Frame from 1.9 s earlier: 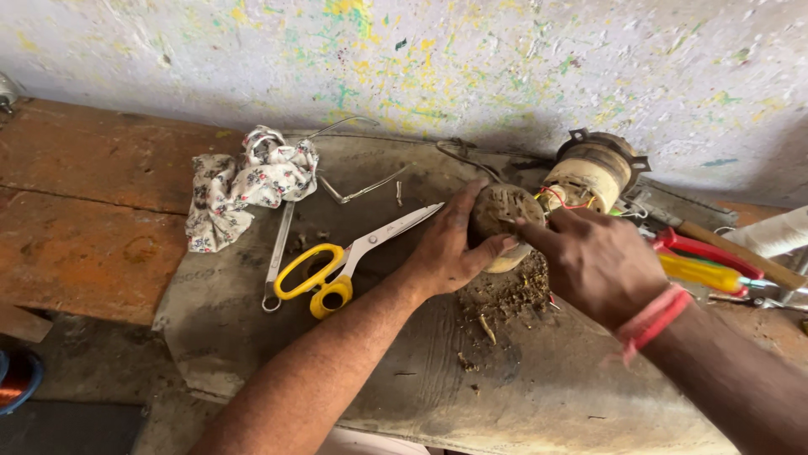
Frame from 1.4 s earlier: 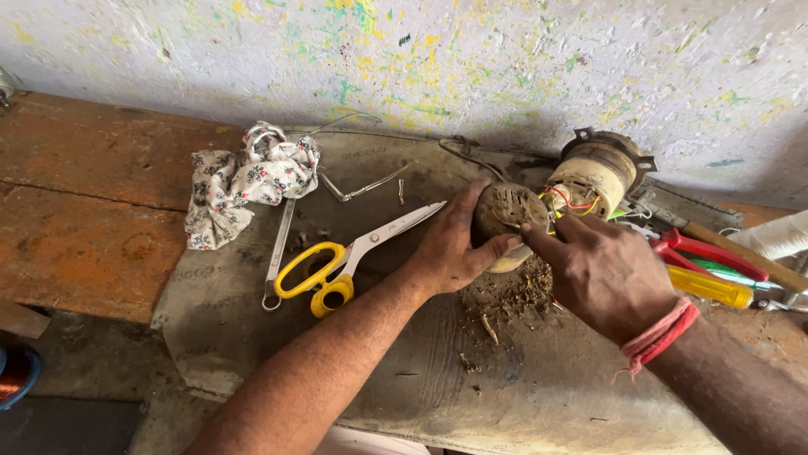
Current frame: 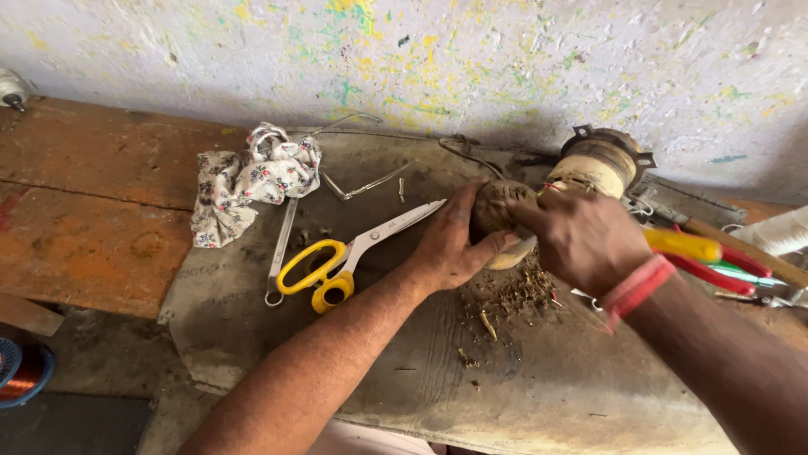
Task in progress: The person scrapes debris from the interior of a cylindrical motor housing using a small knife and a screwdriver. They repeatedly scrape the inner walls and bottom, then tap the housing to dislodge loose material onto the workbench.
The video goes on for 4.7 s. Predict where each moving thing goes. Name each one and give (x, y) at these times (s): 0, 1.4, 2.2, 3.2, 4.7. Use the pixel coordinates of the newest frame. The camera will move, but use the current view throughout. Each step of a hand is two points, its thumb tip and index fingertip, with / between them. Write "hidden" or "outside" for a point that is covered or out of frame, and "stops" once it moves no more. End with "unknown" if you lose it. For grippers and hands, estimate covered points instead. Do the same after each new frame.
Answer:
yellow-handled screwdriver: (656, 240) (659, 245) (664, 254) (685, 270) (664, 250)
right hand: (545, 219)/(509, 206) (542, 229)/(516, 216) (544, 225)/(517, 209) (561, 239)/(528, 217) (546, 217)/(518, 209)

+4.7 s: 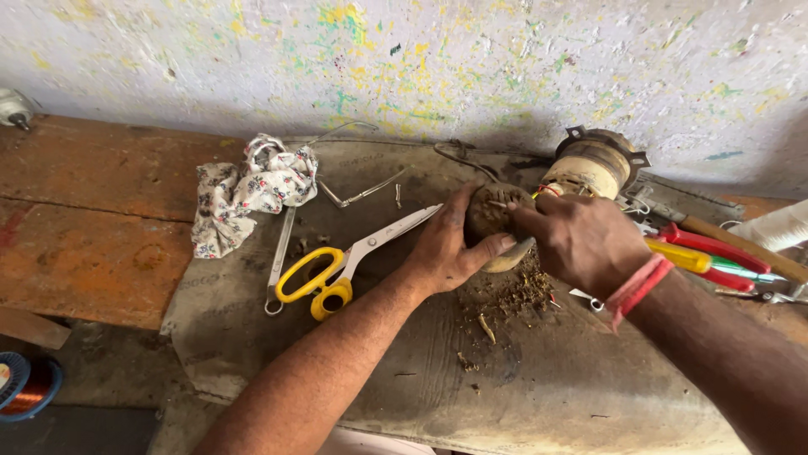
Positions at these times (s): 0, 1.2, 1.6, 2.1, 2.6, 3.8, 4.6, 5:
yellow-handled screwdriver: (659, 250) (642, 239) (530, 168) (548, 153) (583, 140) (547, 170) (532, 182) (535, 184)
left hand: (511, 243)/(478, 179) (509, 238)/(481, 182) (509, 229)/(485, 178) (472, 186)/(475, 173) (530, 171)/(520, 153) (466, 160)/(456, 161) (504, 202)/(474, 166) (502, 238)/(462, 189)
right hand: (542, 220)/(514, 212) (526, 220)/(509, 195) (544, 181)/(532, 159) (567, 178)/(563, 156) (592, 159)/(594, 136) (555, 191)/(550, 178) (543, 199)/(541, 185) (543, 200)/(540, 184)

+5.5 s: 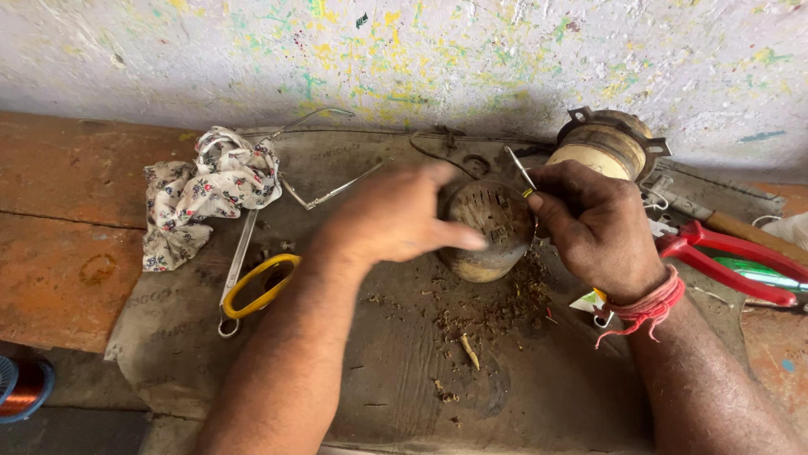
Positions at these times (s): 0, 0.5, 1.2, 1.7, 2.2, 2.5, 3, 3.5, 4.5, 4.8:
yellow-handled screwdriver: (526, 182) (515, 183) (530, 205) (584, 160) (402, 105) (405, 121) (422, 136) (391, 177) (359, 195) (385, 189)
left hand: (468, 247)/(441, 178) (451, 124)/(442, 81) (447, 125)/(454, 119) (491, 173)/(493, 165) (462, 176)/(461, 172) (458, 179)/(452, 172) (454, 187)/(457, 177) (461, 214)/(466, 215) (441, 215)/(433, 213) (452, 199)/(446, 202)
right hand: (536, 202)/(531, 180) (529, 212)/(523, 198) (573, 241)/(549, 196) (629, 177)/(648, 126) (468, 284)/(492, 167) (467, 282)/(488, 174) (466, 279)/(486, 175) (468, 278)/(483, 178) (469, 281)/(490, 176) (468, 280)/(490, 176)

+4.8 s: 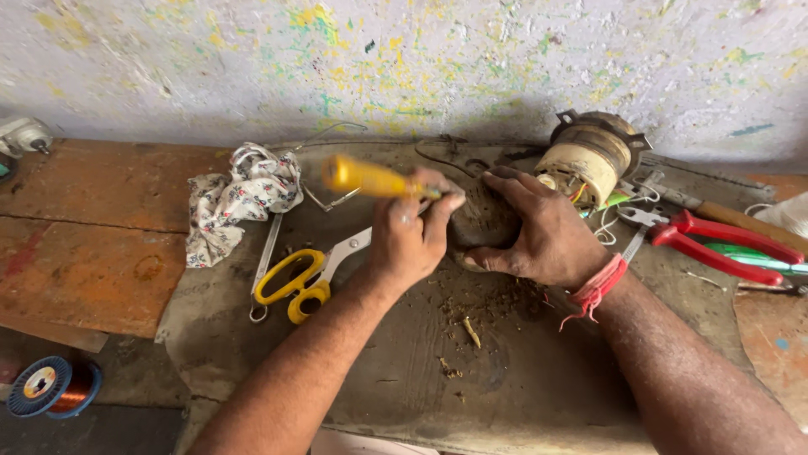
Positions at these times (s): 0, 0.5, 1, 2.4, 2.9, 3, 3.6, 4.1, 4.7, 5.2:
yellow-handled screwdriver: (398, 186) (413, 173) (422, 164) (421, 158) (383, 135) (393, 133) (399, 140) (389, 162) (380, 202) (372, 224)
left hand: (456, 193)/(451, 196) (467, 209)/(455, 198) (472, 213)/(460, 203) (454, 205)/(466, 194) (441, 169)/(438, 172) (450, 175)/(450, 181) (450, 186)/(446, 189) (452, 190)/(450, 189) (452, 207)/(442, 206) (454, 208)/(440, 211)

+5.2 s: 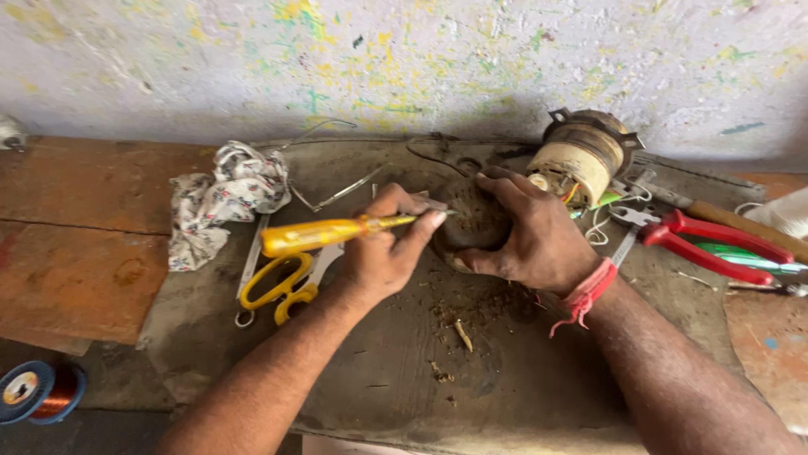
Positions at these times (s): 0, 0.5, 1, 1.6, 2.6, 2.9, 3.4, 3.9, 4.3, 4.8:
yellow-handled screwdriver: (361, 226) (371, 206) (359, 113) (382, 155) stops
yellow-handled scissors: (322, 258) (322, 258) (322, 258) (322, 258) (384, 228) (384, 225) (386, 218) (385, 217) (382, 219) (382, 227)
left hand: (445, 208)/(432, 212) (453, 203)/(445, 202) (371, 152)/(350, 140) (376, 169)/(361, 147) (447, 192)/(434, 190) (450, 202)/(437, 199) (452, 194)/(443, 195) (449, 188)/(443, 191) (448, 203)/(441, 201) (450, 210)/(445, 209)
right hand: (467, 261)/(487, 174) (464, 262)/(485, 175) (465, 264)/(485, 174) (468, 266)/(488, 176) (463, 263)/(506, 141) (465, 270)/(508, 131) (464, 267)/(495, 141) stops

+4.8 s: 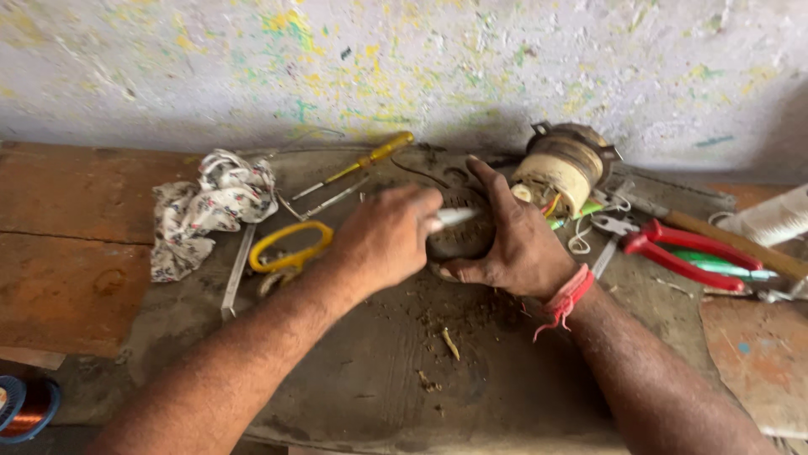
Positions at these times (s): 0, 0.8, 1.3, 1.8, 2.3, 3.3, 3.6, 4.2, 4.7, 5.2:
yellow-handled scissors: (362, 238) (367, 231) (366, 231) (368, 227) (366, 227) (361, 238) (369, 263) (358, 269) (350, 274) (463, 285)
left hand: (430, 219)/(426, 218) (432, 208)/(428, 202) (429, 200)/(424, 199) (432, 199)/(432, 191) (435, 206)/(435, 193) (433, 212)/(430, 203) (437, 248)/(440, 240) (431, 248)/(424, 244) (396, 201)/(389, 212) (488, 200)/(486, 184)
right hand: (445, 275)/(473, 153) (445, 276)/(471, 157) (446, 273)/(470, 162) (446, 273)/(470, 163) (447, 275)/(473, 160) (446, 278)/(473, 161) (447, 280)/(473, 160) (443, 280)/(468, 163) (484, 216)/(484, 177) (477, 298)/(481, 182)

